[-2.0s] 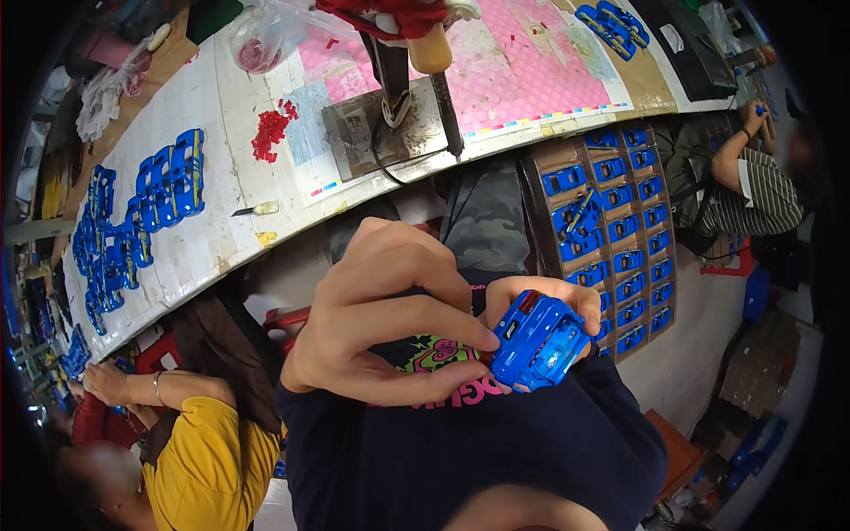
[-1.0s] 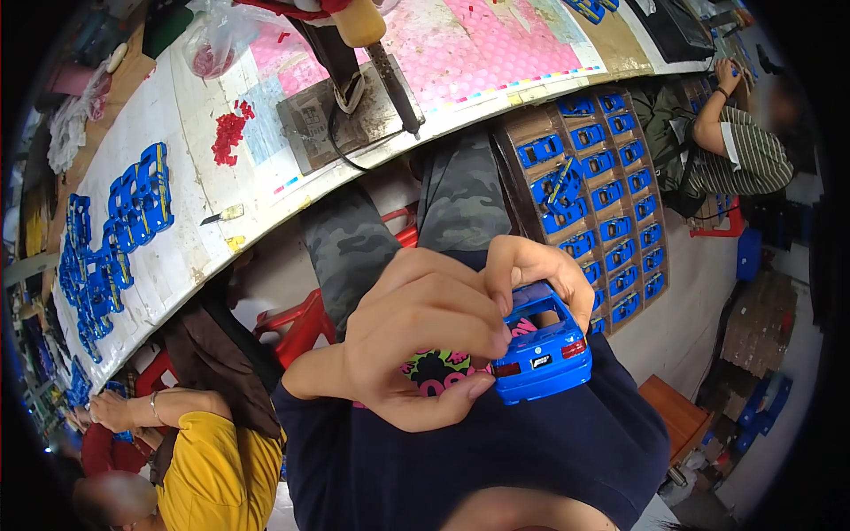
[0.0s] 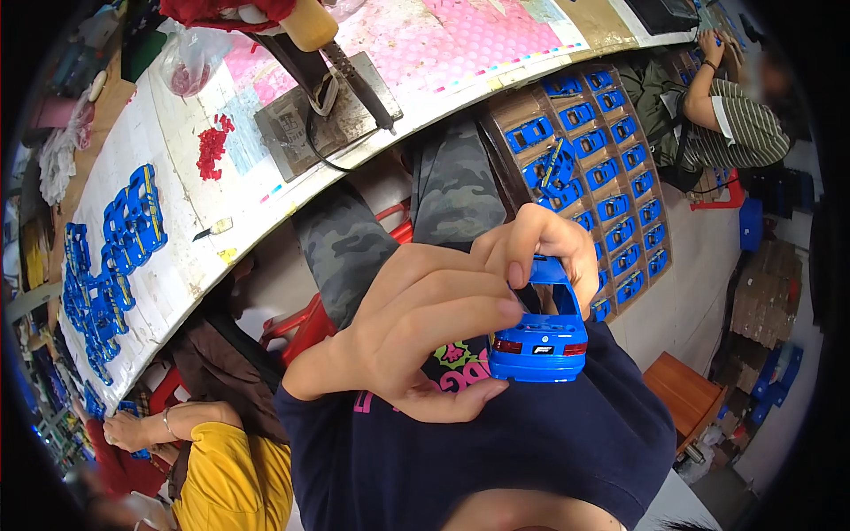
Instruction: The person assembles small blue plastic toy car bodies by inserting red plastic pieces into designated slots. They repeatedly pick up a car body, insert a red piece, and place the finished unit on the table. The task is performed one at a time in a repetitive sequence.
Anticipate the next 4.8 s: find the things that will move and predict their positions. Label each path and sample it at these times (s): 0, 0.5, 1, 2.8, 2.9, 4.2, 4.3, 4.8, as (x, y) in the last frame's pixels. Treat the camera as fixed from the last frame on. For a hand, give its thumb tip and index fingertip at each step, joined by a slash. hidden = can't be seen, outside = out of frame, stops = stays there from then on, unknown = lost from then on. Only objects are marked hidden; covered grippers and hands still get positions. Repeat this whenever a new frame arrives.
blue toy car body: (538, 325) (542, 322) (498, 286) (452, 141) stops
left hand: (503, 370)/(519, 313) (493, 353)/(513, 347) (468, 307)/(473, 281) (348, 153)/(387, 129) stops
right hand: (574, 350)/(511, 280) (577, 348)/(514, 274) (543, 315)/(469, 248) (437, 177)/(454, 99) (437, 178)/(454, 99) (440, 177)/(461, 98) stops

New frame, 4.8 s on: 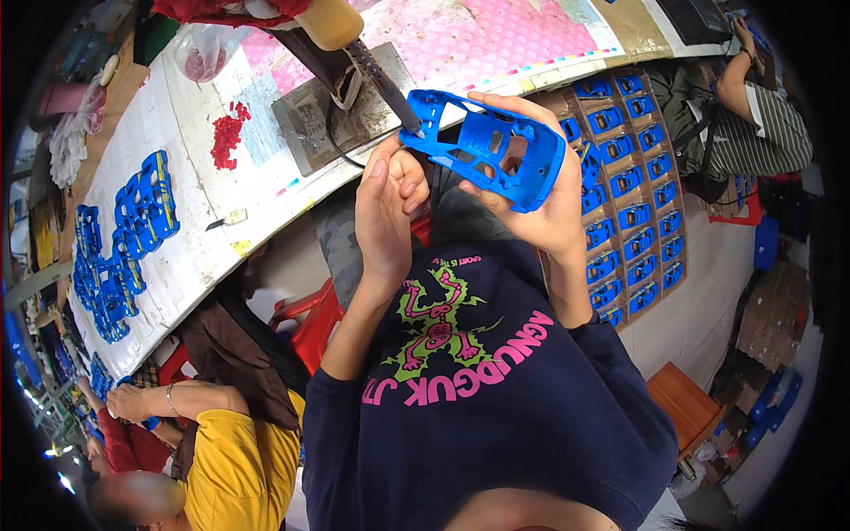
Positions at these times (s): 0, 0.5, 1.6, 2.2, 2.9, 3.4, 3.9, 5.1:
blue toy car body: (483, 149) (488, 195) (178, 152) (173, 160) stops
blue toy car body: hidden outside outside outside outside outside outside (628, 211)
left hand: (372, 155)/(417, 128) (436, 214)/(429, 194) (197, 141)/(165, 149) (238, 132)/(204, 120) (245, 102)/(241, 98) (236, 107)/(233, 104) (211, 146)/(210, 139) (357, 285)/(345, 280)
right hand: (463, 187)/(494, 102) (481, 217)/(503, 172) (402, 299)/(394, 283) (399, 304)/(394, 291) (404, 299)/(401, 288) (523, 154)/(521, 156) outside (632, 234)/(584, 145)

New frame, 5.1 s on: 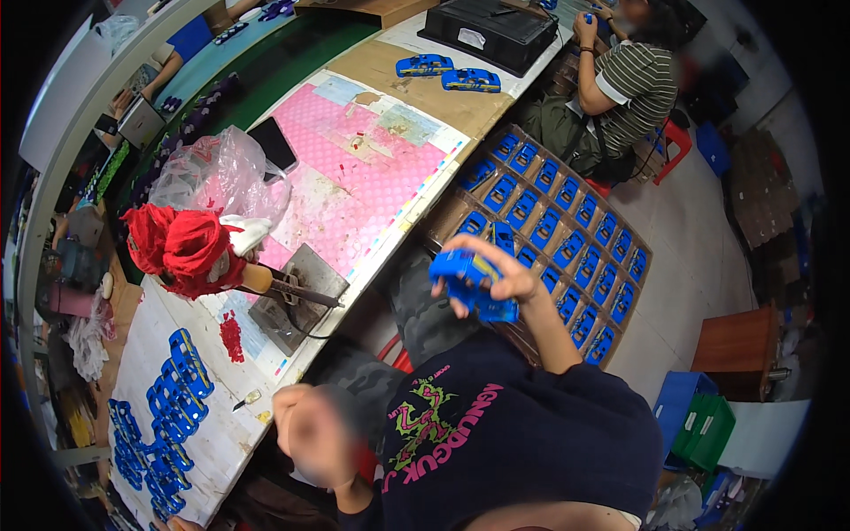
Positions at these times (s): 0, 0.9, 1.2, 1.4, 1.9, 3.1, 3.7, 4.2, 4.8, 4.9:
blue toy car body: (474, 284) (435, 396) (429, 323) (394, 203) stops
small knife with pale handle: (247, 401) (247, 401) (247, 401) (247, 401) (247, 401) (280, 391) stops
small red plastic piece: hidden (405, 396) (376, 396) (353, 391) (296, 429) (265, 390) stops
left hand: (333, 409)/(326, 409) (399, 402)/(400, 390) (368, 400)/(370, 392) (343, 395)/(345, 386) (290, 435)/(287, 425) (263, 394)/(261, 392) stops
right hand: (498, 292)/(443, 253) (487, 418)/(407, 374) (453, 349)/(415, 288) (398, 221)/(394, 179) (365, 396)/(354, 392) (305, 385)/(298, 382) (293, 392)/(297, 388) (302, 396)/(297, 393) stops

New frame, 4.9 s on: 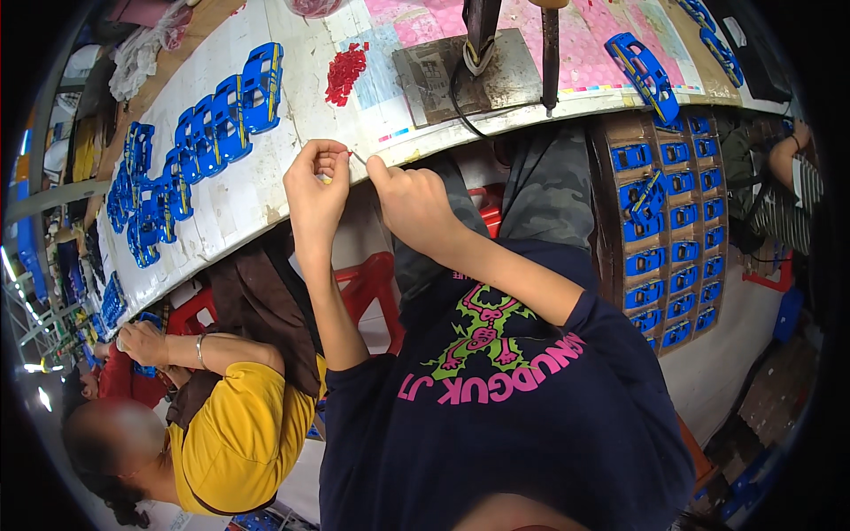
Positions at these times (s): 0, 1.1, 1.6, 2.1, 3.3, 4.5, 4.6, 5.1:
blue toy car body: (641, 77) (637, 68) (681, 235) (646, 318) (671, 340) (586, 132) (595, 126) (608, 134)
small knife with pale handle: (368, 165) (336, 151) stops
small red plastic piece: (349, 154) (367, 211) (554, 247) (598, 341) (613, 360) hidden hidden hidden
left hand: (342, 153)/(341, 151) (358, 216)/(354, 198) (542, 258)/(543, 230) (576, 351)/(586, 326) (592, 377)/(643, 318) (520, 167)/(512, 137) (525, 160)/(519, 128) (538, 163)/(527, 117)
right hand: (388, 186)/(384, 176) (628, 82)/(666, 75) (673, 272)/(688, 179) (643, 349)/(636, 244) (662, 366)/(607, 272) (582, 162)/(602, 121) (585, 158)/(610, 115) (591, 167)/(626, 104)

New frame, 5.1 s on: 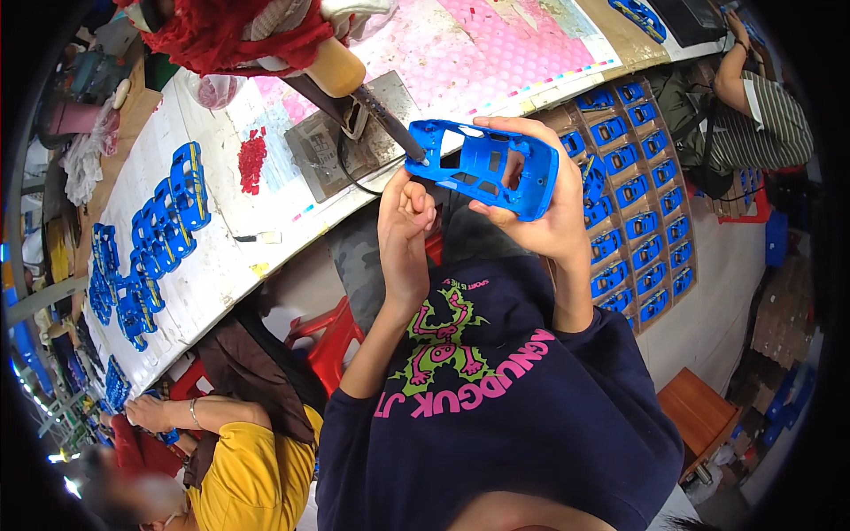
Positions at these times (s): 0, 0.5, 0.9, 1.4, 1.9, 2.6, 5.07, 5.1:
blue toy car body: (481, 167) (481, 170) (482, 171) (482, 169) (484, 170) (470, 256) (191, 152) (191, 152)
left hand: (423, 213)/(416, 161) (425, 214)/(420, 160) (429, 212)/(418, 156) (430, 211)/(417, 155) (431, 212)/(419, 154) (471, 276)/(459, 243) (241, 133)/(234, 133) (240, 135)/(233, 134)

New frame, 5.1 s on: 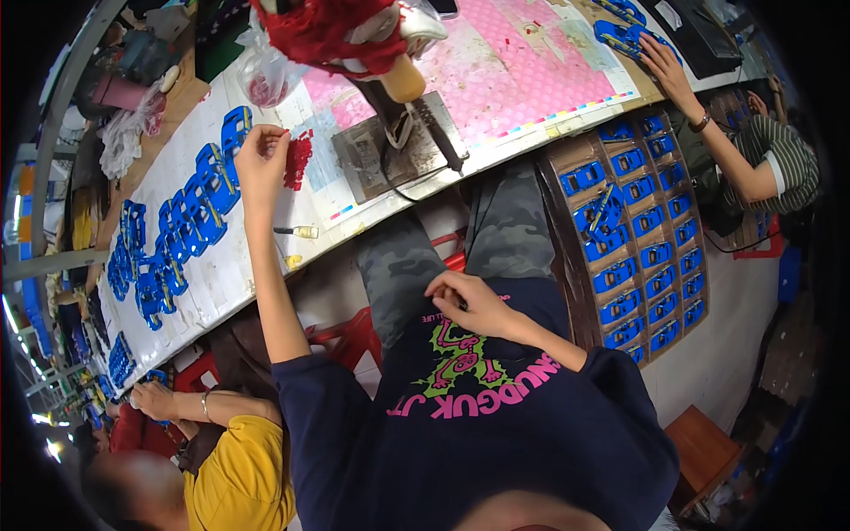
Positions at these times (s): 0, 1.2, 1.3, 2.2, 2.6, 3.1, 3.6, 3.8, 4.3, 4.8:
blue toy car body: (622, 40) (622, 40) (622, 40) (622, 40) (622, 40) (622, 40) (622, 40) (622, 40) (644, 46) (651, 238)
small knife with pale handle: (299, 231) (329, 232) (330, 235) (330, 238) (325, 240) (281, 224) stops
small red plastic piece: (288, 133) (310, 224) (311, 225) (311, 224) (312, 224) (256, 261) (283, 270) (317, 267) (344, 274) (429, 279)
left hand: (287, 135)/(280, 134) (308, 228)/(306, 225) (309, 226)/(306, 225) (307, 225)/(306, 224) (307, 226)/(307, 225) (253, 263)/(250, 261) (280, 274)/(276, 266) (306, 269)/(296, 258) (335, 279)/(328, 265) (420, 287)/(414, 269)
right hand: (437, 302)/(434, 294) (338, 234)/(347, 230) (337, 236)/(347, 233) (337, 240)/(345, 234) (340, 243)/(341, 238) (308, 247)/(298, 226) (566, 158)/(571, 156) (639, 56)/(649, 55) (657, 53)/(650, 59) (696, 248)/(652, 177)

